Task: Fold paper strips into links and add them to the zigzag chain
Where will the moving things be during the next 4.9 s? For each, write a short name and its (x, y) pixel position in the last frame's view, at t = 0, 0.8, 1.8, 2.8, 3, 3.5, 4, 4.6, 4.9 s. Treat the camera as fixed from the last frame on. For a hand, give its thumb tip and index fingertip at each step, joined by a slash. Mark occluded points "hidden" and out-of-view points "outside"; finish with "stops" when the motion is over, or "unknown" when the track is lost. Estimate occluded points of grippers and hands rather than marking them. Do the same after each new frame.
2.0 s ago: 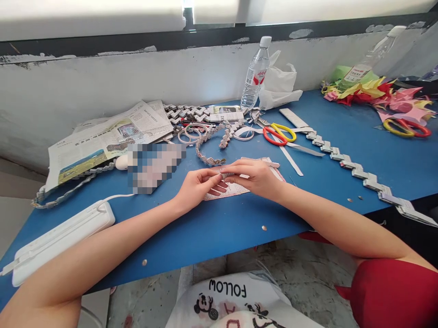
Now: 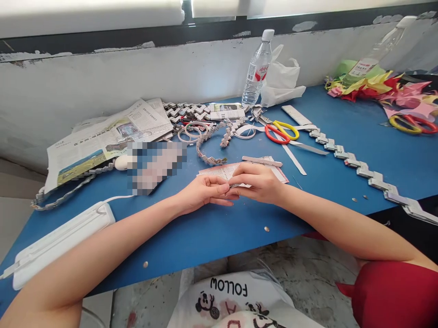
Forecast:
small folded newspaper link: (231, 186) (230, 185) (227, 177) (227, 183) (228, 172) (226, 154) (229, 177) (230, 183) (232, 186)
left hand: (233, 188)/(234, 189) (232, 186)/(233, 190) (230, 181)/(227, 188) (228, 183)/(221, 194) (224, 174)/(225, 180) (227, 159)/(224, 160) (227, 168)/(223, 177) (228, 174)/(222, 184) (230, 176)/(224, 187)
right hand: (229, 189)/(228, 189) (232, 187)/(229, 187) (228, 180)/(224, 178) (225, 188)/(222, 187) (229, 176)/(227, 175) (237, 156)/(232, 153) (232, 171)/(230, 178) (230, 185)/(236, 189) (232, 187)/(237, 193)

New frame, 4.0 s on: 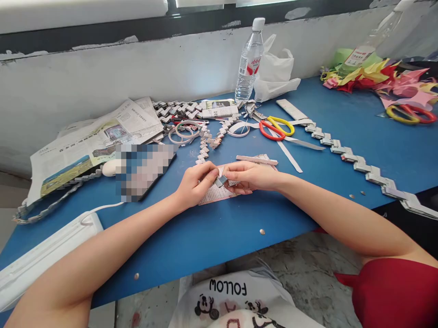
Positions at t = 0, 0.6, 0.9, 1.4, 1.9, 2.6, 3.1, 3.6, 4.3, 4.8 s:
small folded newspaper link: (222, 180) (222, 187) (225, 190) (224, 190) (225, 173) (226, 172) (229, 173) (229, 174) (226, 170) (227, 171)
narrow curved zigzag newspaper chain: (204, 137) (204, 139) (203, 139) (204, 139) (184, 145) (175, 153) stops
left hand: (218, 171)/(215, 181) (220, 177)/(215, 188) (222, 180)/(217, 191) (220, 180)/(218, 190) (223, 177)/(216, 181) stops
right hand: (223, 175)/(223, 181) (222, 190)/(229, 193) (223, 192)/(230, 197) (224, 191)/(229, 196) (227, 169)/(238, 183) (223, 172)/(234, 179) (227, 178)/(237, 177) (228, 179)/(237, 177) (222, 173)/(236, 177) (226, 178)/(235, 178)

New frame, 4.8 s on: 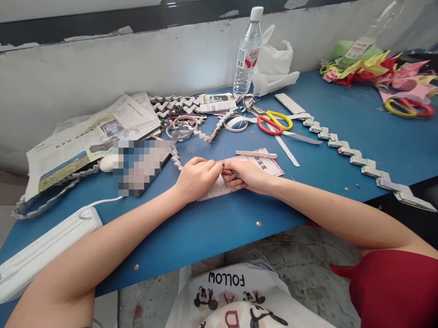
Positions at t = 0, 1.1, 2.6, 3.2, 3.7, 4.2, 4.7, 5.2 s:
small folded newspaper link: (224, 166) (221, 166) (218, 162) (221, 155) (223, 161) (228, 158) (226, 158) (226, 153)
left hand: (218, 170)/(214, 176) (221, 172)/(218, 172) (219, 162)/(221, 170) (215, 162)/(228, 157) (225, 167)/(218, 155) (231, 168)/(221, 159) (230, 168)/(222, 160) (222, 164)/(224, 151)
right hand: (223, 172)/(231, 172) (224, 166)/(229, 171) (225, 163)/(215, 162) (228, 157)/(224, 156) (222, 165)/(223, 168) (225, 161)/(222, 161) (225, 162)/(221, 162) (229, 158)/(225, 156)

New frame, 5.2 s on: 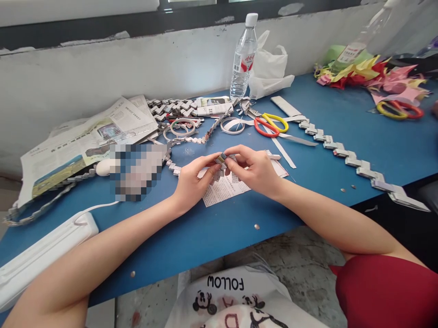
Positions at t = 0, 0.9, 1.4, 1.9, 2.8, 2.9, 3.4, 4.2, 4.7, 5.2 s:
small folded newspaper link: (223, 157) (229, 164) (224, 160) (222, 156) (221, 162) (220, 160) (221, 161) (219, 157) stops
narrow curved zigzag newspaper chain: (168, 155) (163, 158) (161, 160) (165, 165) (165, 171) (163, 171) (162, 172) (162, 167) stops
left hand: (220, 168)/(221, 154) (227, 176)/(228, 172) (226, 167)/(220, 163) (215, 155)/(215, 160) (222, 161)/(217, 163) (221, 159)/(215, 162) (223, 162)/(217, 164) (219, 156)/(216, 159) (220, 159)/(215, 150) (220, 160)/(214, 151)
right hand: (226, 161)/(223, 159) (236, 166)/(229, 165) (227, 164)/(219, 162) (223, 161)/(224, 159) (222, 168)/(230, 172) (221, 164)/(228, 169) (221, 164)/(228, 169) (223, 160)/(227, 164) (222, 159)/(226, 162) (221, 162)/(227, 167)

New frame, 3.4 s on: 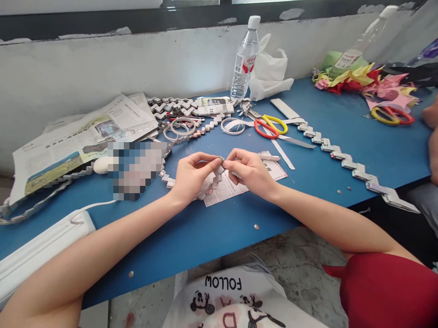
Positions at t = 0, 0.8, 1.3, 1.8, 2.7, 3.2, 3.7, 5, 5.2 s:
left hand: (225, 161)/(219, 163) (222, 156)/(217, 158) (222, 158)/(217, 149) (222, 159)/(216, 150) (220, 157)/(218, 154) (223, 160)/(220, 156) (223, 160)/(220, 158) (222, 166)/(223, 164) (224, 167)/(224, 164)
right hand: (222, 163)/(230, 169) (225, 159)/(228, 163) (224, 158)/(228, 161) (222, 162)/(228, 166) (226, 167)/(225, 164) (226, 161)/(227, 165) (223, 165)/(228, 162) (233, 165)/(229, 164) (233, 165)/(229, 164)

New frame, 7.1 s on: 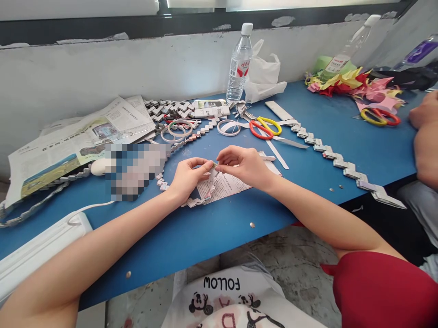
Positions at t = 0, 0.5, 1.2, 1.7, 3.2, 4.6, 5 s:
small folded newspaper link: (215, 165) (216, 166) (215, 168) (214, 166) (214, 167) (218, 175) (217, 177)
left hand: (219, 162)/(213, 167) (222, 166)/(215, 171) (218, 162)/(212, 167) (215, 163)/(212, 161) (214, 165)/(211, 166) (215, 174)/(215, 177) (214, 178)/(212, 181)
right hand: (215, 170)/(218, 163) (218, 176)/(218, 165) (216, 170)/(218, 168) (214, 166)/(218, 167) (217, 169)/(215, 163) (221, 178)/(218, 172) (220, 184)/(217, 175)

